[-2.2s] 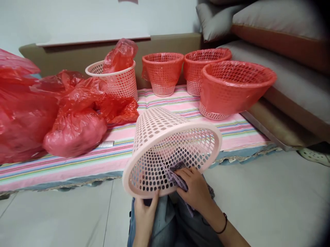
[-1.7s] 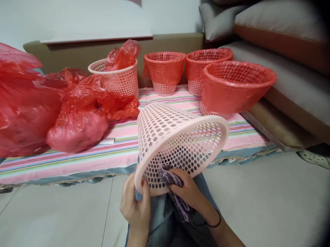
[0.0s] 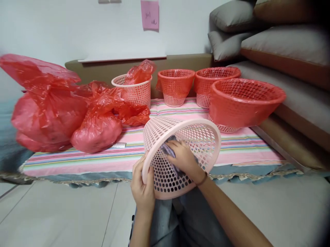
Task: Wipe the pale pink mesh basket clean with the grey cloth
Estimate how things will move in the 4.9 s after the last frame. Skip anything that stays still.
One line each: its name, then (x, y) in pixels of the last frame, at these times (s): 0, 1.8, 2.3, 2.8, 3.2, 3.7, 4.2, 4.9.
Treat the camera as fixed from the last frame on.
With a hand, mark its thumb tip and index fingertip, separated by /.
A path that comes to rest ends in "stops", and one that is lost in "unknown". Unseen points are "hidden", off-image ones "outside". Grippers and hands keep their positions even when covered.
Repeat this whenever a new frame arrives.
pale pink mesh basket: (178, 154) (178, 152) (178, 152) (178, 139) (174, 108) (179, 107) stops
grey cloth with purple trim: (171, 151) hidden hidden (194, 165) (185, 126) (175, 124) (176, 126) (179, 129)
left hand: (151, 167)/(148, 157) (151, 168)/(146, 160) (150, 167)/(146, 158) (151, 150)/(147, 143) (153, 108)/(152, 102) (168, 106)/(169, 101) (164, 110)/(168, 104) (163, 113)/(166, 105)

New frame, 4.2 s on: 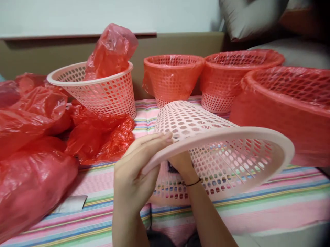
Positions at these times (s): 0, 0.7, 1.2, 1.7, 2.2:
pale pink mesh basket: (209, 150) (198, 145) (195, 151) (191, 152) (193, 176)
grey cloth with purple trim: (181, 154) (186, 159) (172, 158) (174, 172) outside
left hand: (161, 155)/(172, 141) (158, 156)/(164, 141) (148, 157)/(151, 141) (158, 182)/(148, 171) (152, 223)/(141, 197)

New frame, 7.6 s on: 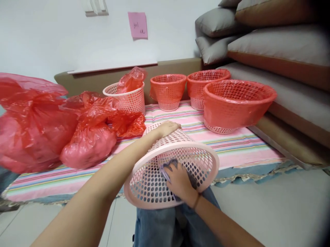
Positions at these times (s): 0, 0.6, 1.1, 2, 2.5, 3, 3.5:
pale pink mesh basket: (169, 165) (174, 167) (173, 168) (180, 159) (180, 159) (181, 159) (186, 158)
grey cloth with purple trim: (173, 175) (174, 177) (173, 166) (172, 153) (175, 167) (185, 184) (179, 154)
left hand: (178, 127)/(180, 131) (181, 126)/(180, 132) (179, 130)/(181, 133) (162, 182)/(152, 172) (160, 186)/(153, 176) (162, 187)/(152, 177) (165, 189)/(156, 177)
right hand: (167, 181)/(164, 170) (174, 183)/(166, 169) unknown

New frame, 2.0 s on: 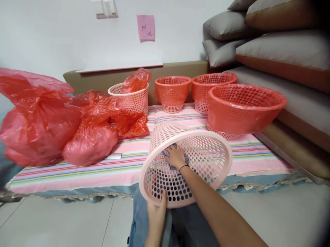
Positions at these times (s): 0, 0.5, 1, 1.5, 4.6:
grey cloth with purple trim: (174, 156) (176, 171) (185, 190) (180, 158) (172, 193)
left hand: (162, 186)/(151, 175) (159, 190)/(153, 179) (161, 192)/(152, 180) (165, 193)/(156, 180) (148, 191)/(140, 179)
right hand: (166, 156)/(165, 150) (171, 173)/(169, 164) (185, 193)/(177, 175) (171, 158)/(170, 151) (173, 202)/(165, 188)

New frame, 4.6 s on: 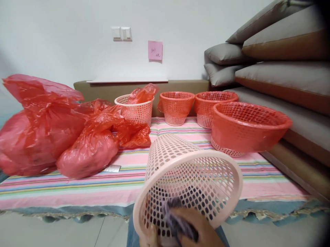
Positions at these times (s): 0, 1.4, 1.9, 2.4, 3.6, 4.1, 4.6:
pale pink mesh basket: (183, 185) (183, 188) hidden hidden (193, 189) (187, 187) (188, 188)
grey cloth with purple trim: (178, 218) (185, 210) (182, 179) (172, 181) (178, 181) stops
right hand: (178, 231)/(169, 211) (183, 226)/(173, 203) (172, 173)/(171, 166) (167, 174)/(167, 170) stops

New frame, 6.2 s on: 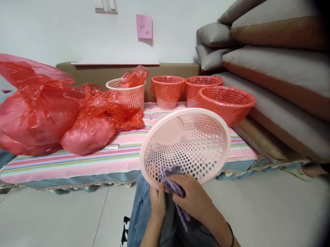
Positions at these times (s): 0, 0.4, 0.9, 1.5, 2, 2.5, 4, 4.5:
pale pink mesh basket: (183, 146) (185, 151) (184, 150) (184, 149) (185, 148) (186, 146) (170, 146) (170, 146)
grey cloth with purple trim: (176, 192) (181, 153) (173, 151) (172, 160) (184, 181) (181, 179) (178, 188) (185, 190)
left hand: (160, 180)/(157, 169) (161, 177)/(158, 168) (160, 177)/(159, 169) (160, 177)/(156, 166) (161, 179)/(160, 168) (162, 177)/(160, 167) (158, 176)/(160, 174) (152, 187)/(152, 185)
right hand: (175, 192)/(165, 177) (175, 149)/(172, 142) (169, 139)/(166, 138) (164, 156)/(163, 147) (185, 190)/(183, 169) (189, 199)/(181, 180) (210, 179)/(197, 176) (210, 193)/(203, 184)

